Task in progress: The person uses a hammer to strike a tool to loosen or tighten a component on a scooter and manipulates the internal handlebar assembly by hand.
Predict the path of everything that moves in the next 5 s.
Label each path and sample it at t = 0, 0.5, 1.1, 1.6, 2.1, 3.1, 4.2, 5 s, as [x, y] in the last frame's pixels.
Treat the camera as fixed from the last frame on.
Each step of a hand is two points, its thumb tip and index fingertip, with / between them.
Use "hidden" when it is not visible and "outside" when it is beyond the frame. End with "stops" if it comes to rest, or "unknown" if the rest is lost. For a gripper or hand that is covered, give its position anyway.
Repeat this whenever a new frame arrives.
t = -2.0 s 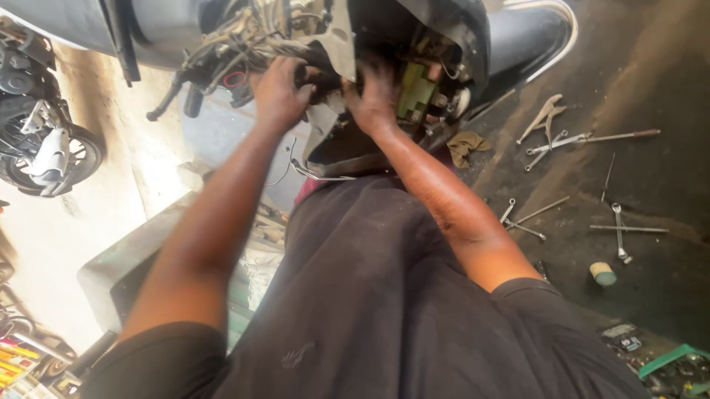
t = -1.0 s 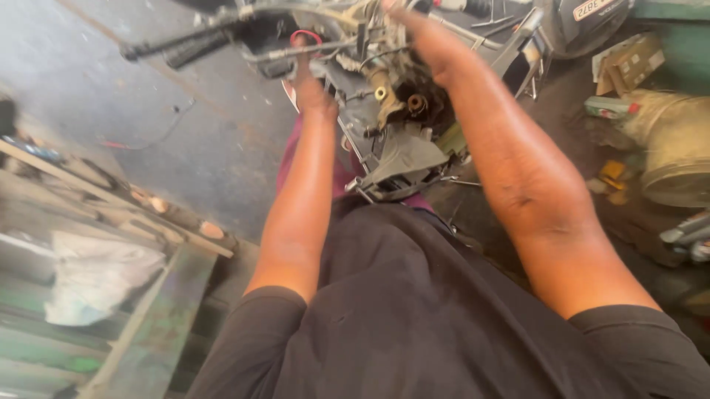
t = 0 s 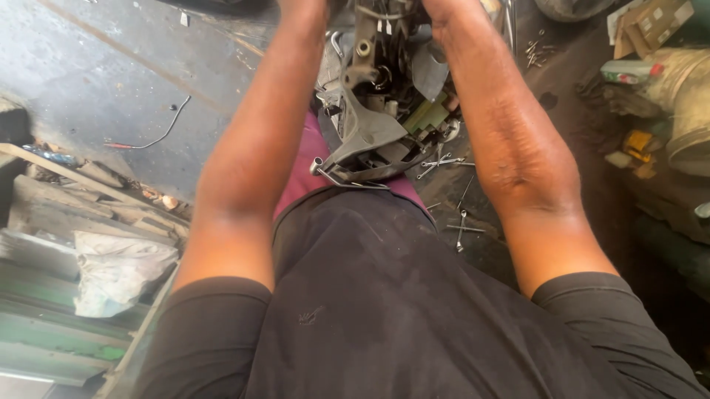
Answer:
scooter handlebar assembly with cables: [375, 22] [383, 20] [394, 18] [399, 19] [400, 29] [398, 24] [399, 2] outside

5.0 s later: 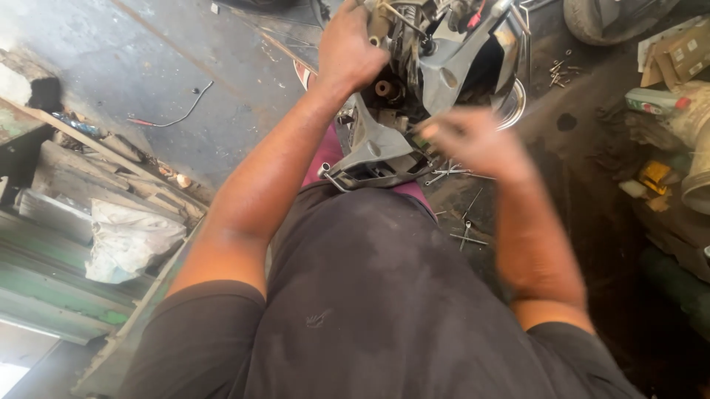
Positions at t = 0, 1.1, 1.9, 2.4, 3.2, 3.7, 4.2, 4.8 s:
scooter handlebar assembly with cables: [394, 17] [380, 30] outside [383, 13] [372, 11] [388, 25] [404, 18] [399, 38]
left hand: [377, 44]/[368, 24] [386, 68]/[375, 66] [353, 38]/[351, 16] [371, 53]/[360, 6] [377, 41]/[352, 2] [370, 48]/[394, 33] [382, 50]/[397, 34] [395, 63]/[394, 42]
right hand: [435, 137]/[433, 130] [405, 127]/[417, 106] [412, 11]/outside unknown

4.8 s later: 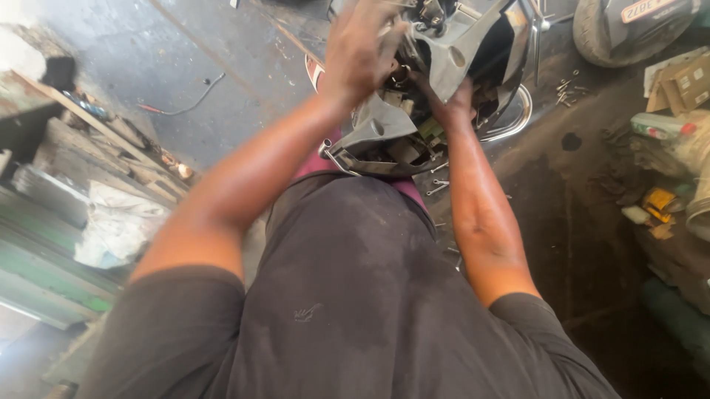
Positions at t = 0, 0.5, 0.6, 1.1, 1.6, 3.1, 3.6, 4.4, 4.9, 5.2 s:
scooter handlebar assembly with cables: [402, 11] [413, 20] stops
left hand: [398, 38]/[397, 17] [408, 58]/[394, 57] [412, 56]/[407, 59] [418, 50]/[398, 74] [412, 61]/[397, 75] [408, 45]/[393, 58] [410, 46]/[394, 64] [411, 42]/[393, 65] [413, 43]/[392, 64] [413, 48]/[392, 68]
right hand: [416, 78]/[430, 57] [413, 103]/[413, 86] [413, 103]/[412, 85] [403, 105]/[407, 88] [401, 111]/[406, 92] [407, 102]/[410, 89] [409, 109]/[412, 91] [409, 102]/[413, 87] [403, 102]/[402, 87] [406, 104]/[410, 88]

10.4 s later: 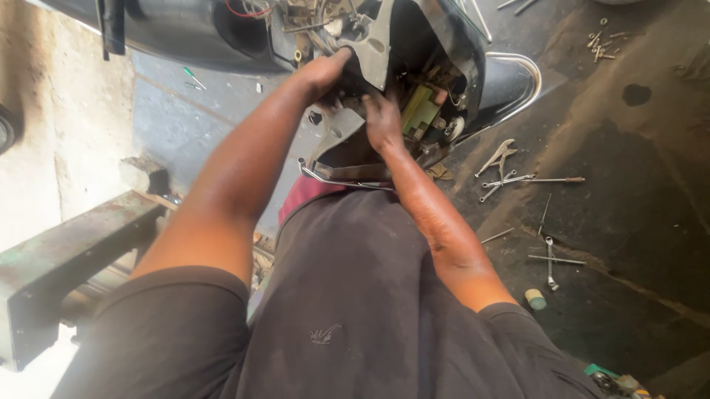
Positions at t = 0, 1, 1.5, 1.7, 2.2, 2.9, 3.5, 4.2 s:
left hand: [350, 49]/[347, 81] [350, 54]/[345, 91] [348, 57]/[355, 91] [347, 58]/[352, 92] [351, 54]/[353, 86] [348, 46]/[350, 79] [354, 57]/[351, 87] [363, 51]/[367, 85]

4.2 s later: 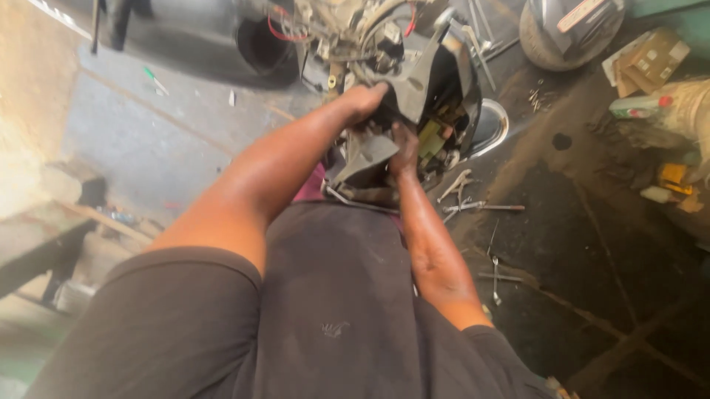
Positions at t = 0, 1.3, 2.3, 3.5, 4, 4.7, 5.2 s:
left hand: [385, 84]/[381, 114] [379, 81]/[364, 100] [377, 84]/[373, 118] [377, 78]/[363, 103] [372, 75]/[370, 107] [385, 85]/[376, 119] [385, 85]/[376, 116]
right hand: [396, 127]/[389, 124] [394, 124]/[386, 118] [392, 114]/[381, 112] [394, 123]/[386, 120] [388, 120]/[374, 121] [394, 124]/[378, 117] [398, 125]/[385, 110]

